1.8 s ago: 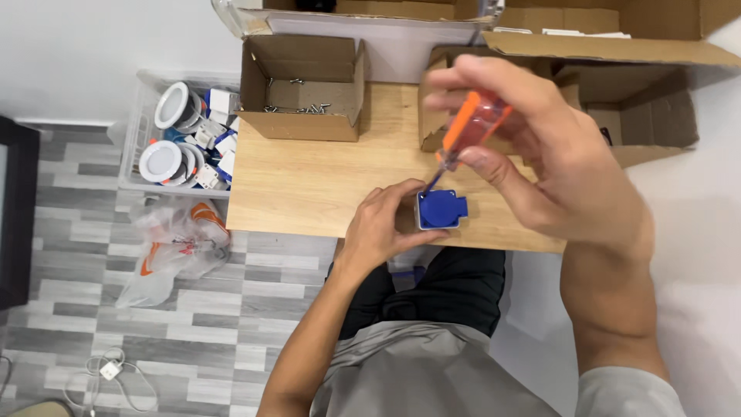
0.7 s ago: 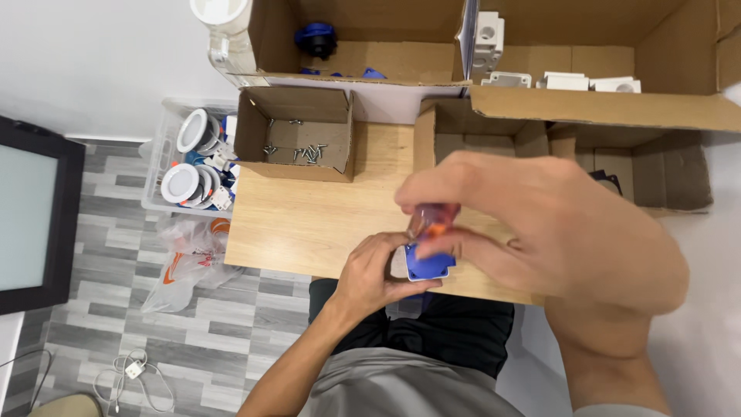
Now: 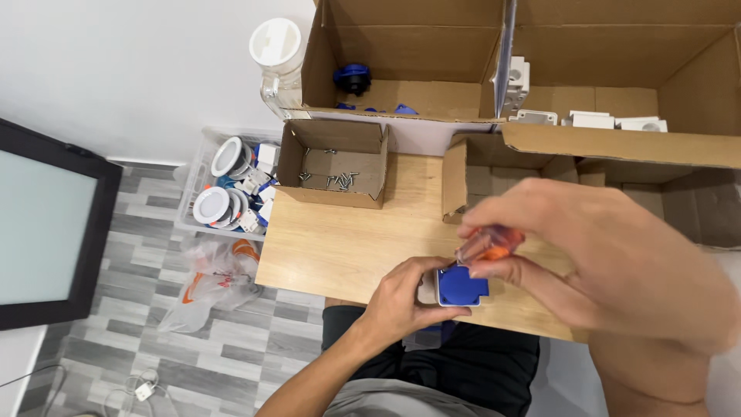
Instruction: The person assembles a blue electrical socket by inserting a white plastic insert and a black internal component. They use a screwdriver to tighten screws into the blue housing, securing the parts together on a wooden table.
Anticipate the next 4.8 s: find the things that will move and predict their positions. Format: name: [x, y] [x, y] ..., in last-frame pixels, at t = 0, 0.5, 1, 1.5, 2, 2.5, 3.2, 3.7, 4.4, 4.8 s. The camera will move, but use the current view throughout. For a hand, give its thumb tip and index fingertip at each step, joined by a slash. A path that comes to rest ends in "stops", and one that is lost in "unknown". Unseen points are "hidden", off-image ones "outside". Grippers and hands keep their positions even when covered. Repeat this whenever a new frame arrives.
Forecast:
orange-handled screwdriver: [484, 247] [527, 158] [410, 139] [391, 147] [399, 149] [496, 205] [507, 295] [510, 328] [522, 348] [523, 351]
small metal screw: hidden hidden hidden [347, 148] [350, 153] [355, 182] [360, 248] [370, 279] [379, 294] [385, 305]
left hand: [465, 318]/[444, 264] [469, 314]/[445, 265] [469, 302]/[447, 252] [469, 301]/[447, 256] [469, 305]/[446, 259] [410, 284]/[397, 253] [368, 249]/[364, 236] [367, 284]/[373, 273] [378, 298]/[379, 293] [383, 310]/[380, 306]
right hand: [494, 258]/[468, 226] [560, 158]/[571, 117] [427, 148]/[422, 132] [406, 151]/[394, 139] [414, 158]/[410, 136] [534, 228]/[593, 214] [545, 323]/[597, 321] [544, 355]/[582, 349] [561, 376]/[594, 367] [561, 378]/[595, 370]

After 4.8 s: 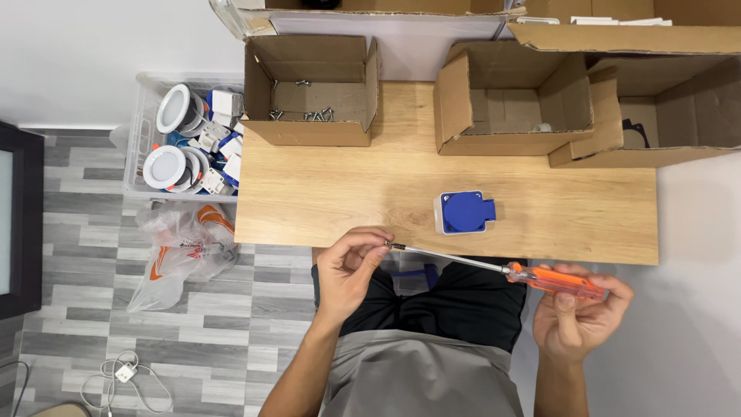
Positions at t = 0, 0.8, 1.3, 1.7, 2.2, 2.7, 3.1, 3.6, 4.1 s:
orange-handled screwdriver: [526, 275] [530, 279] [541, 284] [550, 277] [600, 305] [645, 238] [622, 223] [599, 205] [607, 193]
small metal screw: [388, 244] [391, 248] [398, 254] [406, 266] [478, 307] [498, 246] [524, 230] [511, 240] [506, 243]
left hand: [386, 250]/[383, 246] [388, 252]/[388, 247] [393, 257]/[393, 255] [401, 269]/[401, 267] [475, 310]/[475, 304] [497, 225]/[512, 216] [515, 224]/[530, 214] [507, 250]/[515, 201] [500, 237]/[505, 200]
right hand: [565, 294]/[597, 282] [569, 297]/[608, 293] [592, 307]/[633, 287] [599, 297]/[661, 269] [612, 322]/[713, 286] [655, 246]/[681, 210] [610, 226]/outside [594, 222]/[699, 161] [524, 186]/[645, 125]

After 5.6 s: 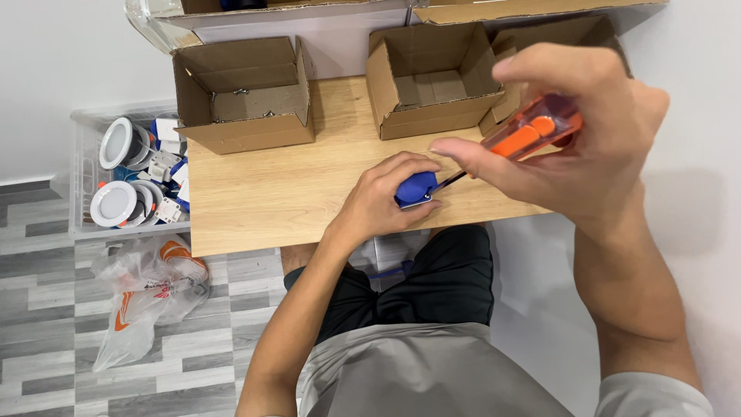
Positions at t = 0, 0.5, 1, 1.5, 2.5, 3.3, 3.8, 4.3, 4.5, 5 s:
orange-handled screwdriver: [512, 142] [492, 149] [495, 135] [479, 131] [498, 142] [497, 141] [479, 142] [495, 134] [492, 135] [474, 130]
right hand: [430, 150]/[511, 72] [506, 164]/[478, 94] [443, 142]/[496, 78] [498, 145]/[472, 65] [427, 158]/[488, 87] [443, 145]/[499, 73] [469, 153]/[470, 77] [451, 146]/[488, 69] [438, 130]/[491, 62] [459, 124]/[462, 70]

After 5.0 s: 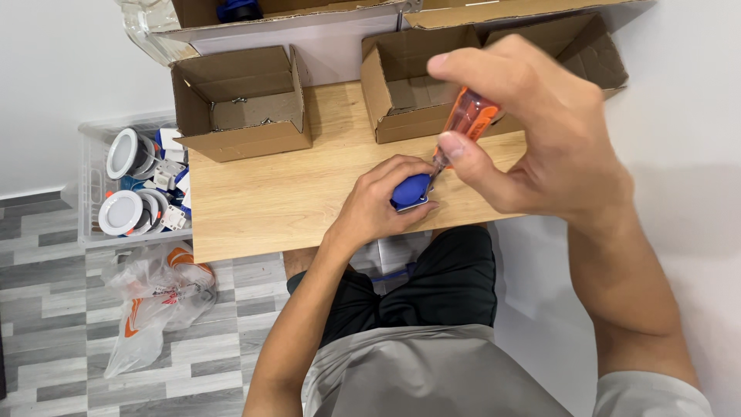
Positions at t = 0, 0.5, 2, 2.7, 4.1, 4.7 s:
orange-handled screwdriver: [459, 132] [466, 134] [466, 137] [466, 144] [471, 136] [474, 133]
right hand: [444, 126]/[443, 73] [434, 160]/[461, 77] [461, 158]/[458, 73] [454, 174]/[473, 91] [440, 173]/[491, 81] [442, 170]/[495, 75]

